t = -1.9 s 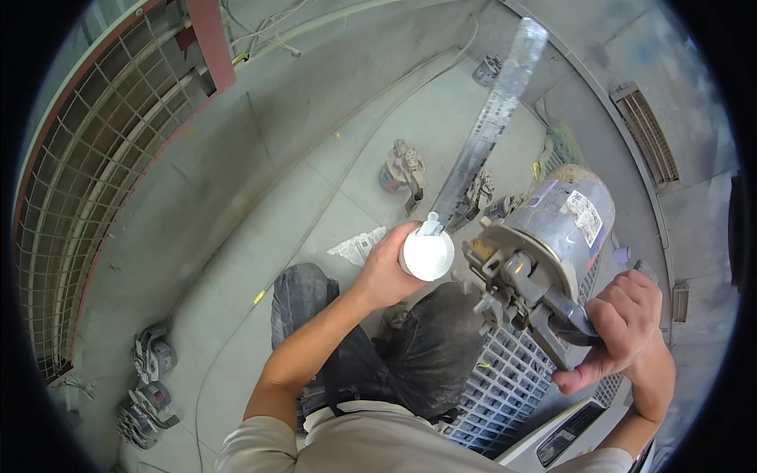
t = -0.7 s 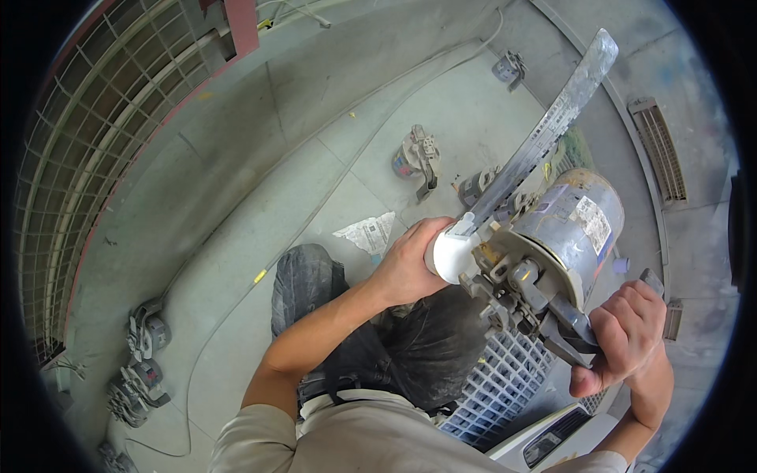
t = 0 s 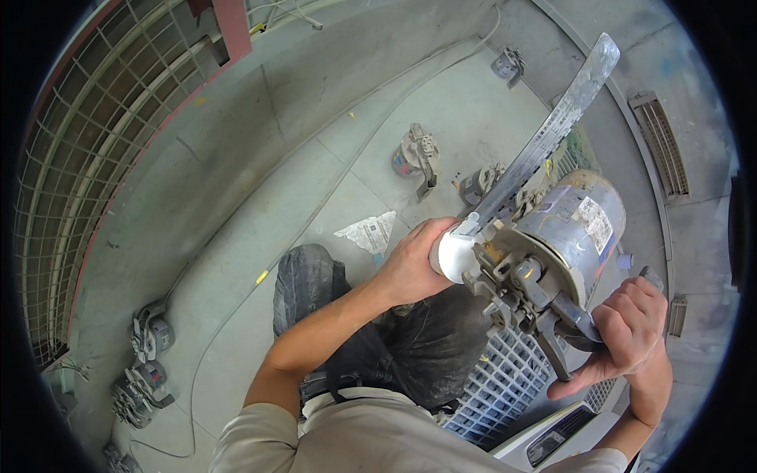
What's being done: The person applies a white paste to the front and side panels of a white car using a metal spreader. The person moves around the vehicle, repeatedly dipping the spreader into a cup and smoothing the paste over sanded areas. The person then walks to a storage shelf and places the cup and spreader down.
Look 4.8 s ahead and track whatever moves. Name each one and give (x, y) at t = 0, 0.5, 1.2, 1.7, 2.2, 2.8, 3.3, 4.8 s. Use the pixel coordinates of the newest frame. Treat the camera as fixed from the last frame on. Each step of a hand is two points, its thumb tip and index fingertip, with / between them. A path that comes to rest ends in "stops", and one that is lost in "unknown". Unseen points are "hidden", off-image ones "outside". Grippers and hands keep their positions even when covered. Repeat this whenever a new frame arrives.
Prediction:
white paper cup: (454, 255) (454, 256) (452, 251) (420, 213) (449, 215) hidden hidden hidden
long flat metal spreader: (549, 135) (544, 136) (533, 129) (450, 79) (524, 89) hidden hidden hidden
paint can with pouring lid and handle: (562, 240) (566, 239) (563, 242) (493, 237) (457, 206) hidden hidden hidden
left hand: (460, 273)/(458, 222) (462, 275)/(458, 225) (461, 271)/(456, 220) (439, 238)/(423, 187) (463, 245)/(458, 189) unknown
right hand: (546, 397)/(612, 327) (548, 397)/(614, 325) (568, 393)/(613, 306) (529, 234)/(516, 248) (465, 219)/(459, 222) unknown

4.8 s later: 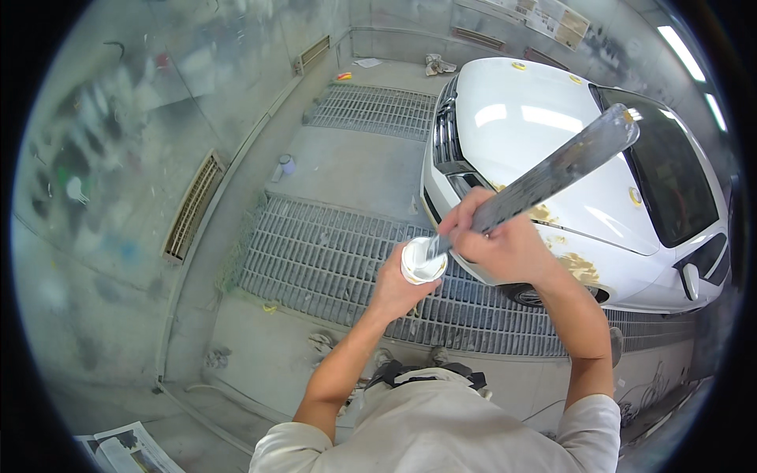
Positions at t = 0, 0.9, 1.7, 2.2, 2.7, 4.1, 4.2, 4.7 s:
white paper cup: (423, 261) (360, 176) (332, 91) (331, 65) (347, 43) (403, 15) (409, 12) (437, 12)
long flat metal spreader: (529, 189) (426, 100) (362, 32) (351, 18) (369, 8) outside outside outside
left hand: (439, 279)/(420, 243) (375, 182)/(350, 164) (339, 92)/(324, 84) (336, 67)/(328, 60) (352, 44)/(345, 40) (393, 15)/(402, 17) (399, 12)/(409, 15) (431, 12)/(440, 13)
right hand: (463, 232)/(462, 229) (378, 129)/(376, 124) (341, 43)/(346, 45) (328, 35)/(331, 33) (349, 18)/(353, 17) outside outside outside

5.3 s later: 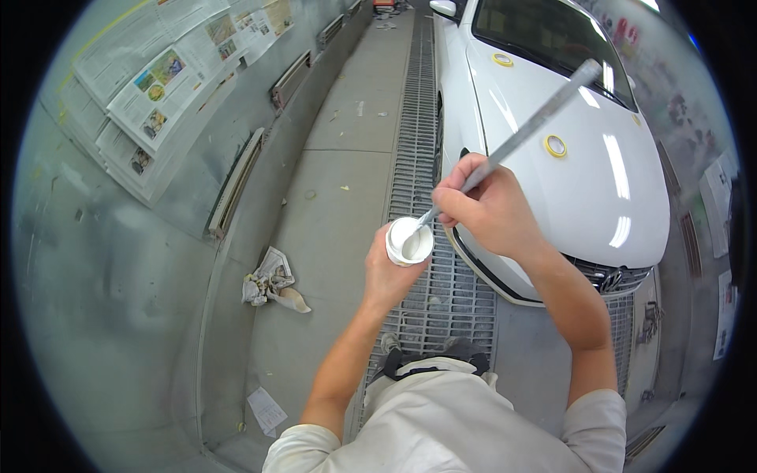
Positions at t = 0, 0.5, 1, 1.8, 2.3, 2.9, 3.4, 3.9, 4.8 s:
white paper cup: (409, 241) (406, 236) (423, 230) (442, 225) (460, 229) (467, 227) (477, 190) (483, 162) (474, 174)
long flat metal spreader: (503, 151) (505, 170) (510, 162) (519, 145) (555, 160) (555, 162) (555, 125) (544, 120) (529, 152)
left hand: (428, 256)/(403, 226) (420, 240)/(390, 217) (437, 240)/(415, 214) (455, 242)/(436, 210) (474, 248)/(459, 213) (478, 247)/(468, 210) (488, 205)/(477, 177) (490, 175)/(485, 152) (475, 183)/(481, 167)
right hand: (440, 191)/(454, 194) (426, 206)/(436, 204) (443, 186)/(447, 181) (495, 153)/(494, 171) (506, 176)/(507, 182) (549, 157)/(538, 162) (538, 128)/(531, 134) (530, 120)/(527, 126) (531, 147)/(528, 152)

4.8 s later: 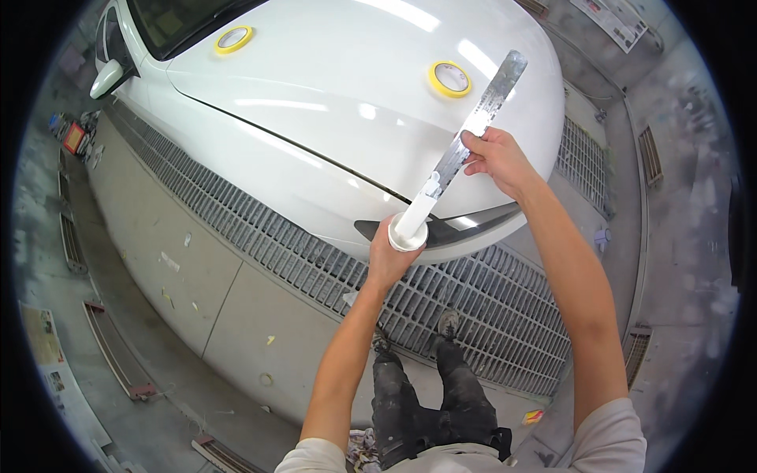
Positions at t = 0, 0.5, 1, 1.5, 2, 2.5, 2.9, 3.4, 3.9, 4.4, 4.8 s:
white paper cup: (407, 234) (366, 228) (241, 188) (189, 128) (187, 112) (188, 102) (180, 100) (185, 98) (187, 103) (173, 96) (164, 99)
long flat metal spreader: (462, 143) (438, 118) (253, 32) (181, 16) (194, 29) (197, 25) (174, 29) (194, 27) (195, 21) (169, 28) (168, 23)
left hand: (424, 244)/(400, 216) (388, 240)/(352, 204) (263, 203)/(232, 173) (199, 134)/(185, 116) (191, 119)/(189, 102) (190, 111)/(191, 93) (182, 107)/(183, 86) (186, 106)/(188, 89) (189, 112)/(191, 93) (174, 104)/(175, 85) (165, 106)/(166, 91)
right hand: (462, 134)/(457, 143) (388, 163)/(386, 158) (228, 61)/(232, 74) (166, 38)/(173, 46) (189, 29)/(191, 38) (195, 21)/(196, 30) (159, 45)/(170, 46) (190, 24)/(194, 31) (193, 10)/(199, 16) (158, 41)/(165, 45) (166, 13)/(172, 19)

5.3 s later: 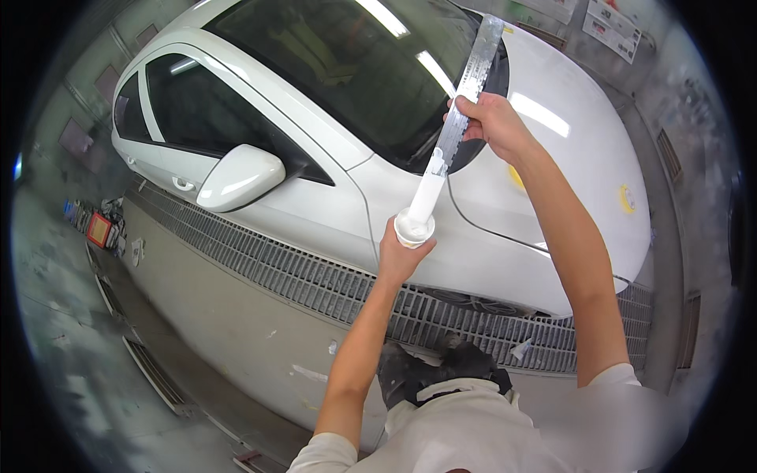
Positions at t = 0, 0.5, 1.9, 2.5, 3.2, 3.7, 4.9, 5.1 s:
white paper cup: (414, 228) (360, 202) (502, 251) (496, 253) (489, 248) (449, 255) (392, 262) (390, 260)
long flat metal spreader: (455, 122) (384, 104) (563, 179) (541, 175) (532, 169) (486, 178) (406, 226) (405, 225)
left hand: (433, 241)/(409, 217) (374, 214)/(360, 190) (512, 267)/(498, 238) (509, 263)/(490, 240) (503, 259)/(483, 236) (464, 263)/(440, 242) (401, 275)/(393, 255) (400, 273)/(391, 252)
right hand: (455, 96)/(449, 107) (378, 92)/(376, 101) (551, 191)/(543, 191) (544, 163)/(537, 168) (531, 168)/(525, 174) (478, 192)/(472, 197) (405, 217)/(407, 217) (404, 213)/(406, 215)

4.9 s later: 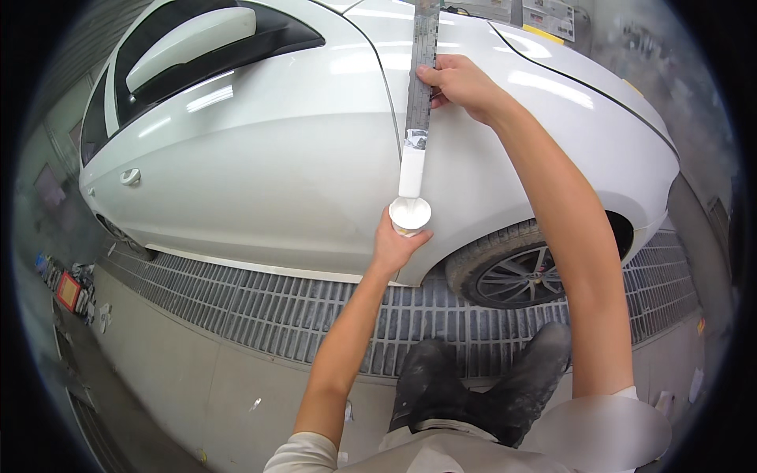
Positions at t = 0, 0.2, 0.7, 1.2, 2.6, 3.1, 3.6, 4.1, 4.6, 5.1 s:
white paper cup: (409, 216) (405, 215) (419, 209) (440, 201) (435, 198) (425, 205) (397, 203) (433, 200) (564, 211) (571, 135)
long flat metal spreader: (420, 95) (417, 98) (429, 105) (470, 102) (461, 93) (447, 88) (405, 88) (455, 92) (602, 97) (566, 28)
left hand: (430, 232)/(408, 206) (427, 230)/(403, 203) (439, 226)/(411, 195) (459, 220)/(434, 193) (453, 218)/(429, 188) (446, 223)/(422, 195) (421, 219)/(398, 191) (454, 221)/(432, 188) (581, 230)/(561, 197) (597, 153)/(564, 127)
right hand: (415, 68)/(416, 82) (411, 68)/(414, 82) (428, 107)/(429, 117) (466, 90)/(464, 103) (449, 99)/(446, 110) (443, 45)/(442, 62) (398, 51)/(402, 66) (455, 47)/(453, 65) (602, 68)/(595, 78) (560, 12)/(559, 23)

